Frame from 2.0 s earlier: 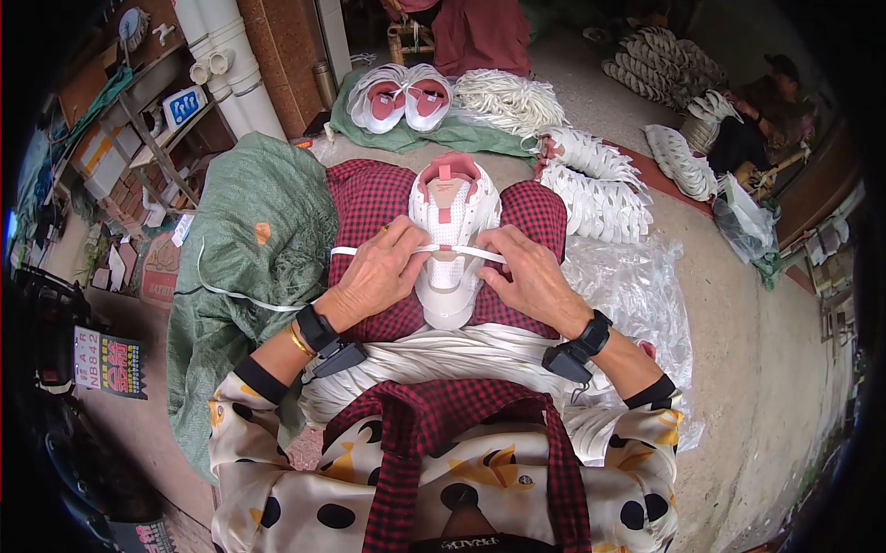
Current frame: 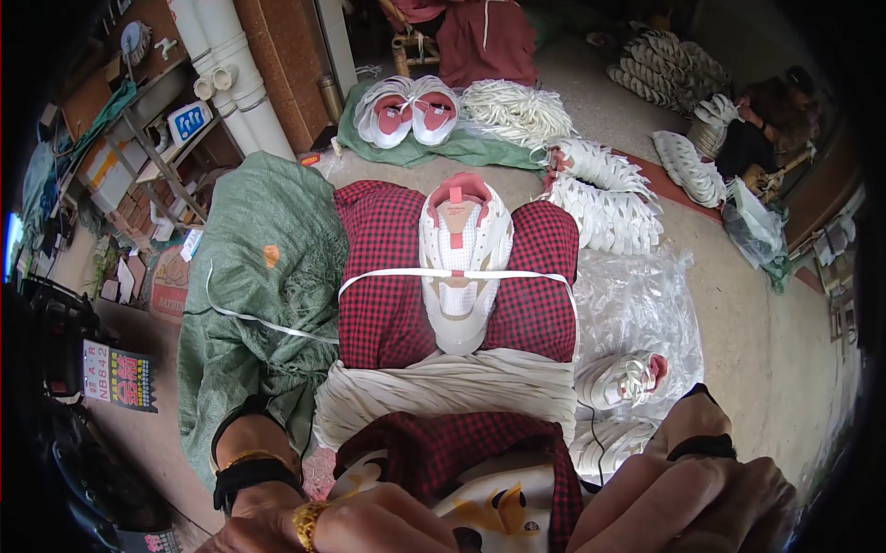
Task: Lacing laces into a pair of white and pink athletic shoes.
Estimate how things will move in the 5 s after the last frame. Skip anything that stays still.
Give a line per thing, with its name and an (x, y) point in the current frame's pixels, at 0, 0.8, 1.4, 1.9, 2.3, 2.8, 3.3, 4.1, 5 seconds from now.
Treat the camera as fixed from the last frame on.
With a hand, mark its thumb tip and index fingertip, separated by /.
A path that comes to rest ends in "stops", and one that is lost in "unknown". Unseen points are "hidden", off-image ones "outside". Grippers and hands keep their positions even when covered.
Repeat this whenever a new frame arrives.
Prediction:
white flat shoelace: (457, 274) (457, 274) (457, 274) (457, 274) (380, 296) (341, 361) outside (374, 356) (351, 269)
right hand: outside (730, 440)/(733, 414) (567, 252)/(558, 222) (524, 299)/(530, 254) (483, 285)/(478, 266) (661, 283)/(662, 274) (777, 290)/(777, 286) (609, 237)/(611, 231) (475, 279)/(474, 268)

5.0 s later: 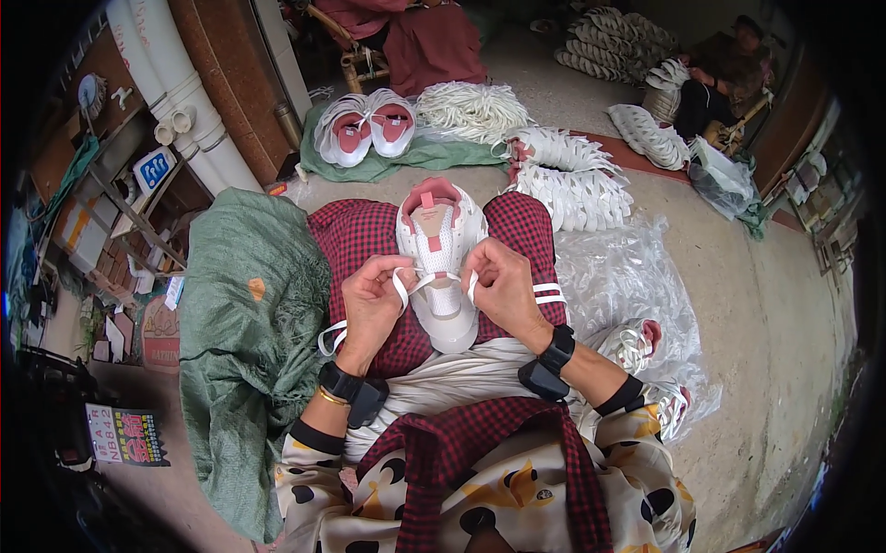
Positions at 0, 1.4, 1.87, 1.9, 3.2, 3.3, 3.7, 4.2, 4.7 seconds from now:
left hand: (409, 270)/(410, 259) (416, 281)/(420, 262) (396, 290)/(407, 262) (394, 291)/(405, 264) (412, 276)/(414, 267) (409, 276)/(410, 265) (398, 276)/(418, 260) (428, 202)/(443, 228) (427, 211)/(443, 236)
right hand: (473, 277)/(472, 267) (462, 263)/(450, 244) (477, 277)/(466, 262) (476, 276)/(466, 262) (435, 258)/(430, 236) (429, 261)/(425, 237) (476, 161)/(483, 145) (453, 222)/(442, 193) (473, 279)/(479, 268)

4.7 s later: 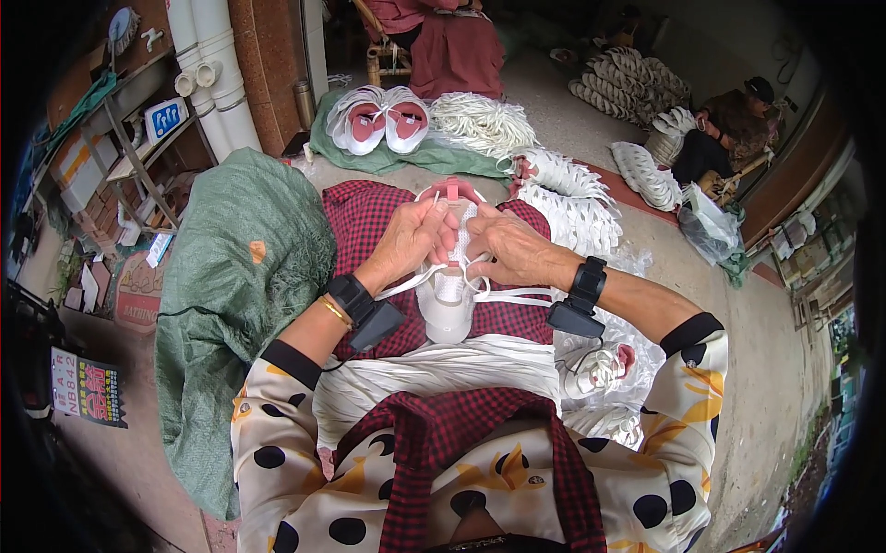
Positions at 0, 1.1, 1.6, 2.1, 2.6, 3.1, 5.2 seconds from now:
white flat shoelace: (450, 267) (451, 260) (436, 266) (423, 222) (419, 219) (438, 216) (455, 138)
left hand: (444, 202)/(452, 230) (451, 214)/(458, 233) (448, 80)/(445, 106) outside outside outside unknown
right hand: (475, 275)/(482, 265) (452, 210)/(447, 201) (440, 331)/(433, 297) (470, 316)/(466, 292) (475, 317)/(476, 305) (478, 309)/(483, 297) (453, 144)/(431, 174)

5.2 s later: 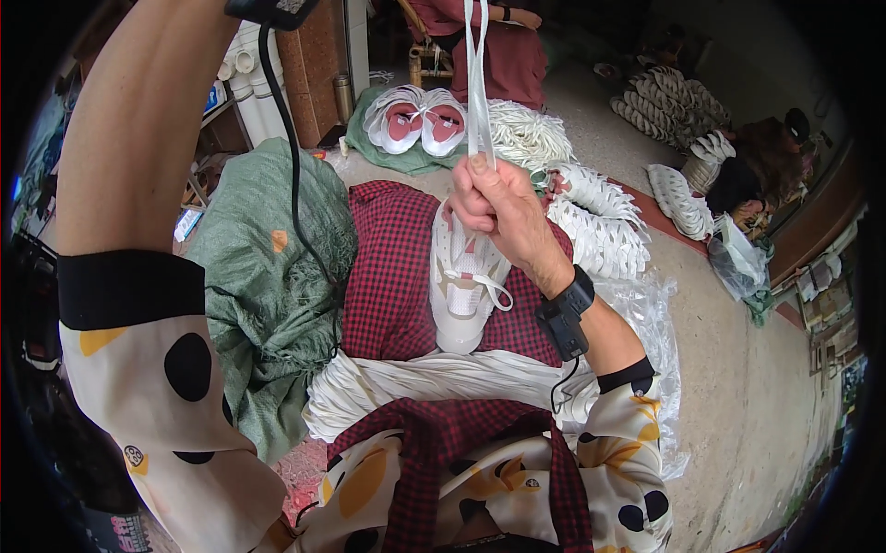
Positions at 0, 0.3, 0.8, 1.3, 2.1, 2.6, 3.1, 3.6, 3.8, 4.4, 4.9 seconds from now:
white flat shoelace: (479, 149) (455, 189) (454, 228) (445, 231) (436, 237) (441, 244) (445, 213) (463, 211) (449, 213) (444, 216) (465, 184)
right hand: (478, 155)/(454, 183) (475, 169)/(475, 185) (440, 149)/(438, 171) (429, 157)/(427, 176) (419, 165)/(419, 186) (419, 170)/(420, 190) (394, 144)/(399, 152) (431, 120)/(431, 141) (461, 175)/(458, 200) (463, 183)/(458, 206) (412, 92)/(416, 92)

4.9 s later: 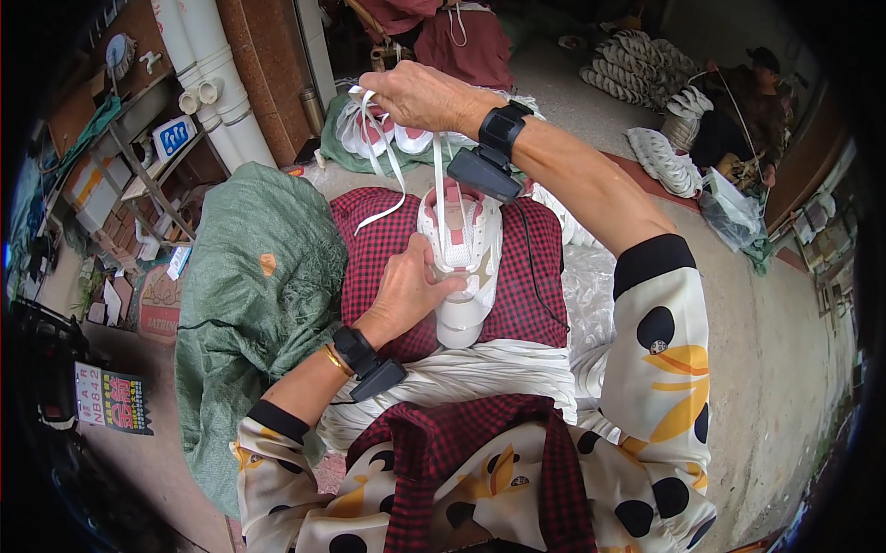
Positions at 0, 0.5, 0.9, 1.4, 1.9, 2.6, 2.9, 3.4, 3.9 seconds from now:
white flat shoelace: (439, 180) (319, 319) (455, 246) (433, 236) (451, 239) (484, 240) (484, 198) (429, 224) (434, 231)
white and pink athletic shoe: (461, 260) (462, 246) (459, 267) (453, 268) (456, 268) (457, 264) (451, 262) (444, 265) (445, 269)
left hand: (459, 283)/(428, 264) (431, 254)/(429, 248) (460, 275)/(448, 255) (439, 266)/(428, 258) (422, 225)/(428, 243) (454, 283)/(446, 278) (450, 272)/(442, 268) (446, 277)/(437, 273) (446, 284)/(439, 273)
right hand: (370, 96)/(374, 96) (313, 320)/(336, 332) (408, 159)/(406, 193) (452, 240)/(441, 220) (482, 182)/(468, 207) (478, 149)/(466, 170) (514, 97)/(492, 108) (433, 205)/(426, 205) (435, 204)/(434, 203)

